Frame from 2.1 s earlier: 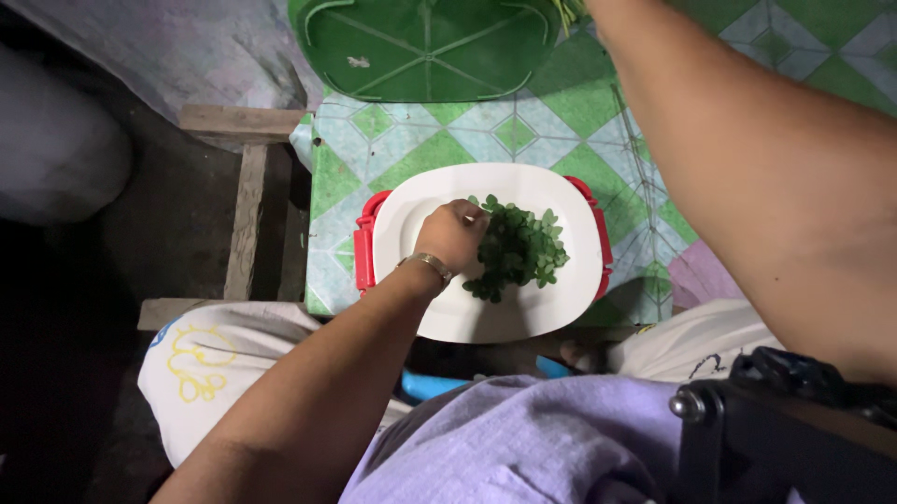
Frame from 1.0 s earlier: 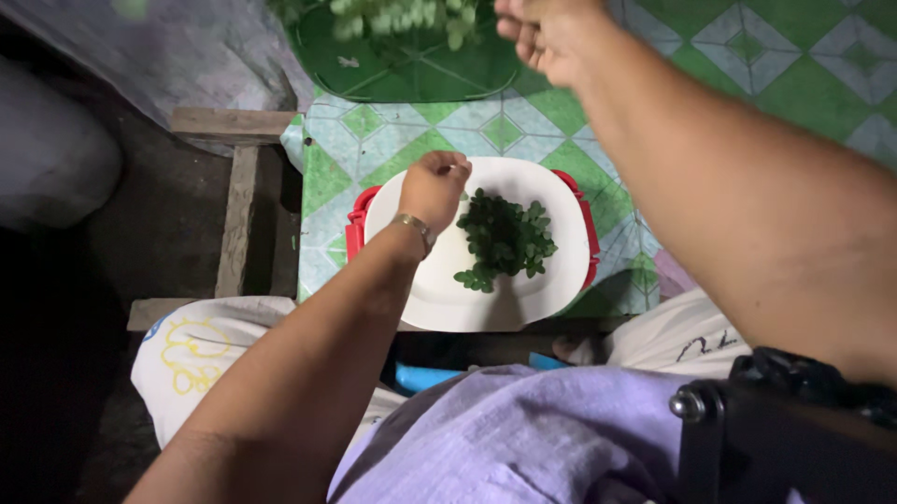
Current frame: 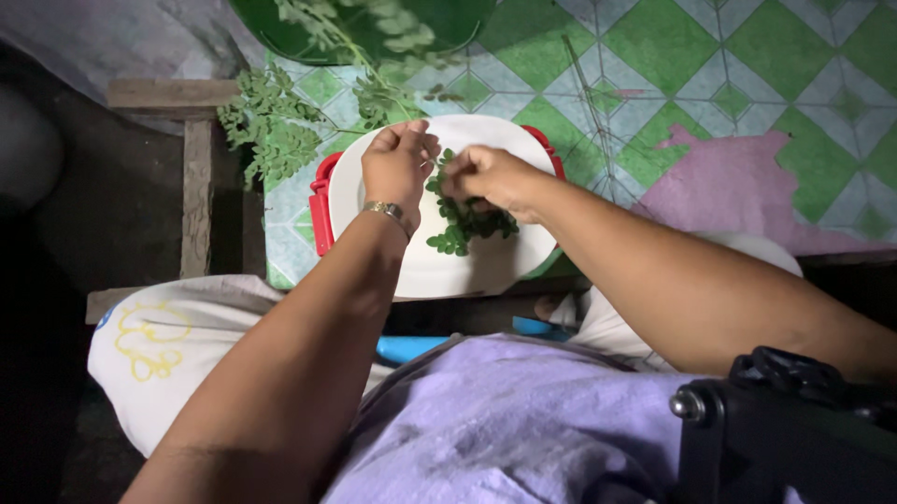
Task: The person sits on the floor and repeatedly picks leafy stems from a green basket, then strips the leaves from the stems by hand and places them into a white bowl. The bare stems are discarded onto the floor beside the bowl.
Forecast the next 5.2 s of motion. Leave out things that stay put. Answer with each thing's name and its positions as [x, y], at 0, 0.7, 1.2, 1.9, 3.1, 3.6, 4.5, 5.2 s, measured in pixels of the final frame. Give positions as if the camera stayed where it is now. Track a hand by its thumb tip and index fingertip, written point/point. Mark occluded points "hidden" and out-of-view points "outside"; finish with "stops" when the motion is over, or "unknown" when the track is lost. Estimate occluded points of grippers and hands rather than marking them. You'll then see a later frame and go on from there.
moringa sprig with long stem: [381, 73] [421, 93] [344, 105] [408, 141] [418, 131] [422, 128] [382, 132] [404, 134]
left hand: [421, 122]/[423, 130] [423, 158]/[421, 176] [360, 153]/[355, 166] [411, 156]/[412, 160] [427, 168]/[427, 176] [434, 180]/[438, 178] [400, 188]/[401, 184] [421, 171]/[424, 167]
right hand: [449, 177]/[449, 167] [443, 153]/[448, 157] [490, 149]/[495, 151] [428, 165]/[423, 148] [441, 162]/[445, 163] [452, 171]/[457, 169] [492, 141]/[502, 139] [451, 141]/[445, 160]

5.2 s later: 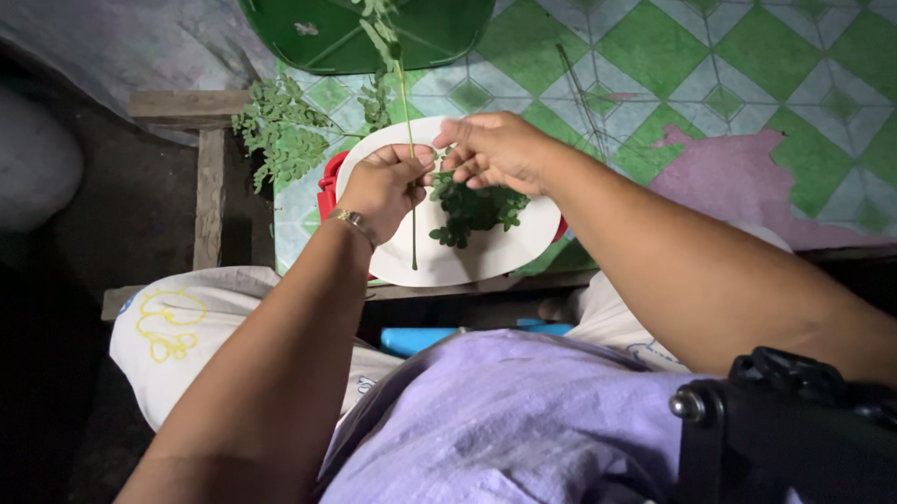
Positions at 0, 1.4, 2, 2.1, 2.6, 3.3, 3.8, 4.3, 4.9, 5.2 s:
moringa sprig with long stem: [406, 123] [464, 123] [447, 128] [449, 129] [377, 146] [372, 146] [397, 115] [404, 103] [396, 86] [407, 122]
left hand: [424, 160]/[426, 156] [480, 188]/[490, 193] [448, 155]/[450, 154] [448, 158]/[448, 156] [400, 165]/[396, 162] [379, 161]/[377, 152] [413, 146]/[414, 140] [421, 137]/[422, 131] [423, 113]/[424, 107] [424, 143]/[427, 138]
right hand: [453, 128]/[447, 149] [462, 124]/[467, 126] [459, 153]/[457, 156] [462, 149]/[465, 154] [516, 129]/[523, 133] [489, 161]/[496, 148] [449, 259]/[449, 265] [444, 330]/[441, 331] [440, 168]/[426, 162] [415, 273]/[412, 271]

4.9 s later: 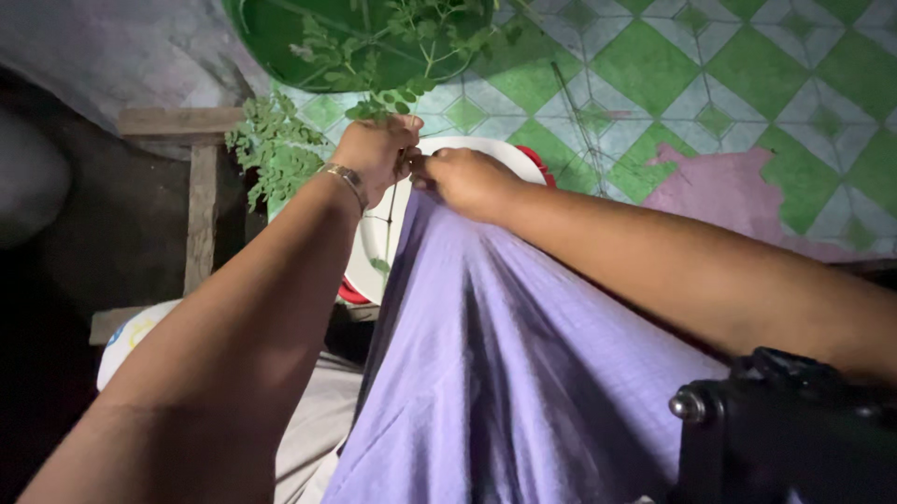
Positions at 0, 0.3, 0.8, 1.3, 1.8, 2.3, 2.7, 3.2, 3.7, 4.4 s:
moringa sprig with long stem: [392, 112] [403, 145] [410, 151] [428, 167] [416, 130] [377, 137] [356, 136] [411, 166] [377, 172] [311, 163]
left hand: [418, 137]/[419, 131] [419, 165]/[422, 159] [422, 180]/[428, 177] [443, 194]/[443, 187] [427, 172]/[425, 166] [365, 179]/[372, 180] [356, 161]/[352, 158] [405, 178]/[400, 170] [366, 180]/[367, 181] [333, 155]/[343, 159]
right hand: [436, 188]/[421, 183] [413, 290]/[410, 288] [428, 275]/[423, 286] [434, 191]/[443, 180] [429, 164]/[436, 165] [468, 153]/[473, 158] [485, 183]/[492, 177] [471, 108]/[467, 118] [491, 141]/[497, 146] [450, 156]/[444, 132]

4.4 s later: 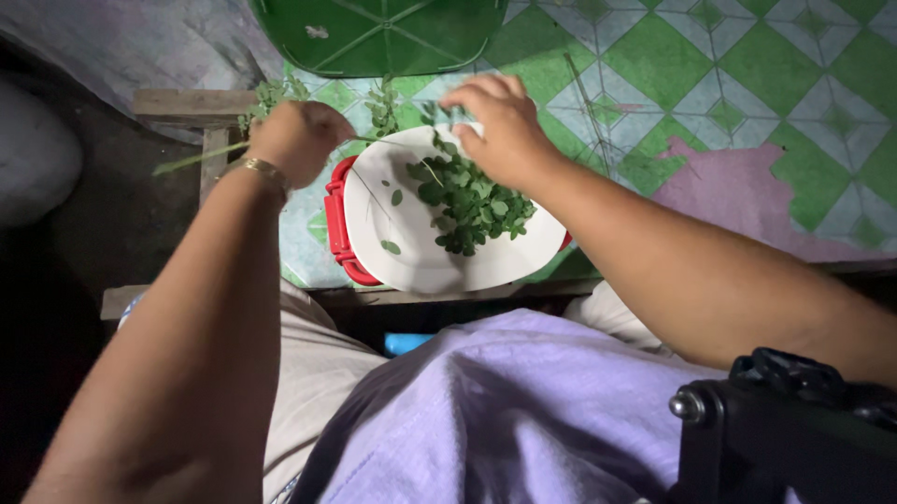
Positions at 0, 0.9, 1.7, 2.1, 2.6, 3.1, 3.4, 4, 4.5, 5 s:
moringa sprig with long stem: [315, 137] [338, 88] [288, 81] [290, 107] [260, 138] [240, 124] [337, 117] [626, 144] [637, 105] [637, 105]
left hand: [338, 130]/[348, 135] [386, 126]/[390, 133] [342, 103]/[347, 106] [337, 125]/[340, 129] [320, 148]/[320, 154] [294, 133]/[296, 135] [400, 145]/[402, 139] [467, 154]/[475, 153] [403, 142]/[409, 141] [337, 113]/[337, 116]
right hand: [459, 135]/[454, 110] [413, 148]/[417, 148] [406, 154]/[409, 133] [423, 161]/[431, 159] [431, 170]/[438, 168] [459, 148]/[457, 151] [443, 153]/[444, 138] [618, 143]/[621, 139] [660, 162]/[672, 155] [511, 116]/[505, 110]

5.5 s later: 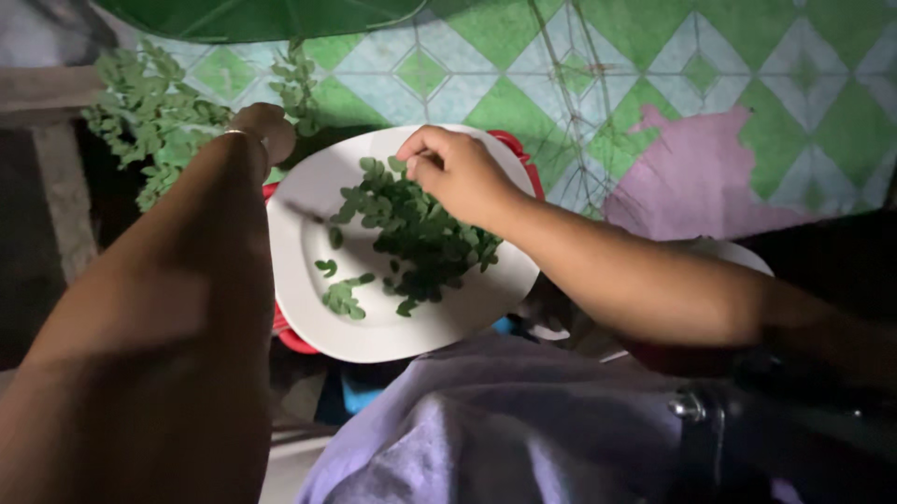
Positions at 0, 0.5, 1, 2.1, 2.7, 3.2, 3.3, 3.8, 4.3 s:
bushy moringa sprig: [182, 119] [197, 110] [173, 91] [360, 153] [381, 155] [368, 149] [371, 150] [357, 159] [262, 146]
left hand: [280, 142]/[280, 140] [275, 154]/[277, 145] [188, 83]/[187, 85] [385, 200]/[392, 205] [372, 206]/[372, 201] [370, 204]/[372, 195] [369, 204]/[371, 196] [366, 207]/[362, 208] [287, 204]/[274, 200]
right hand: [413, 165]/[405, 159] [411, 159]/[403, 154] [386, 159]/[376, 158] [396, 215]/[391, 200] [381, 212]/[387, 209] [381, 201]/[384, 202] [381, 201]/[388, 203] [396, 202]/[406, 201] [436, 183]/[440, 183]

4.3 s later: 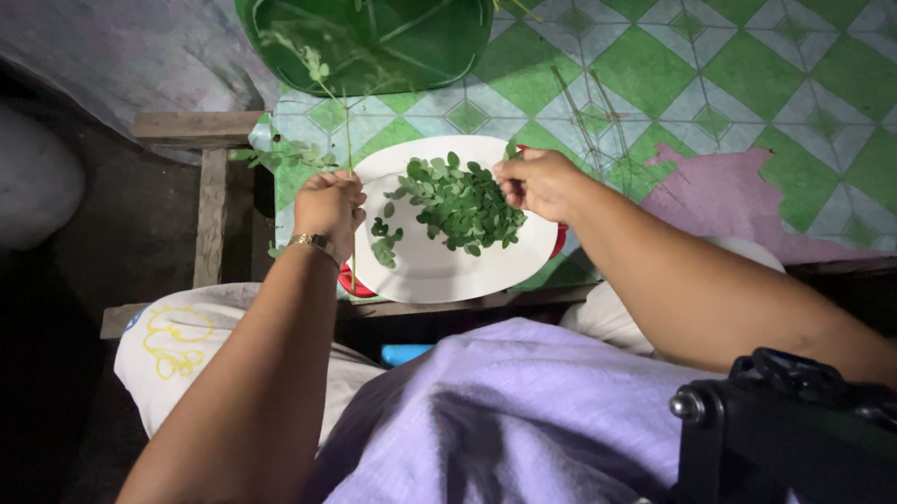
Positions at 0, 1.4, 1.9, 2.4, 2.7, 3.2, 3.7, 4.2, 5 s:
bushy moringa sprig: [343, 133] [402, 95] [377, 92] [311, 95] [412, 100] [422, 126] [378, 119] [365, 83] [449, 126]
left hand: [361, 183]/[350, 178] [416, 182]/[422, 159] [389, 179]/[394, 159] [334, 156]/[313, 129] [389, 184]/[394, 161] [418, 140]/[417, 159] [377, 145]/[373, 158] [351, 121]/[353, 122] [437, 172]/[429, 165]
right hand: [493, 170]/[497, 171] [419, 155]/[424, 167] [453, 155]/[462, 157] [467, 165]/[477, 154] [450, 99]/[451, 115] [429, 145]/[432, 147] [484, 150]/[489, 152] [472, 172]/[483, 157] [428, 150]/[442, 149]

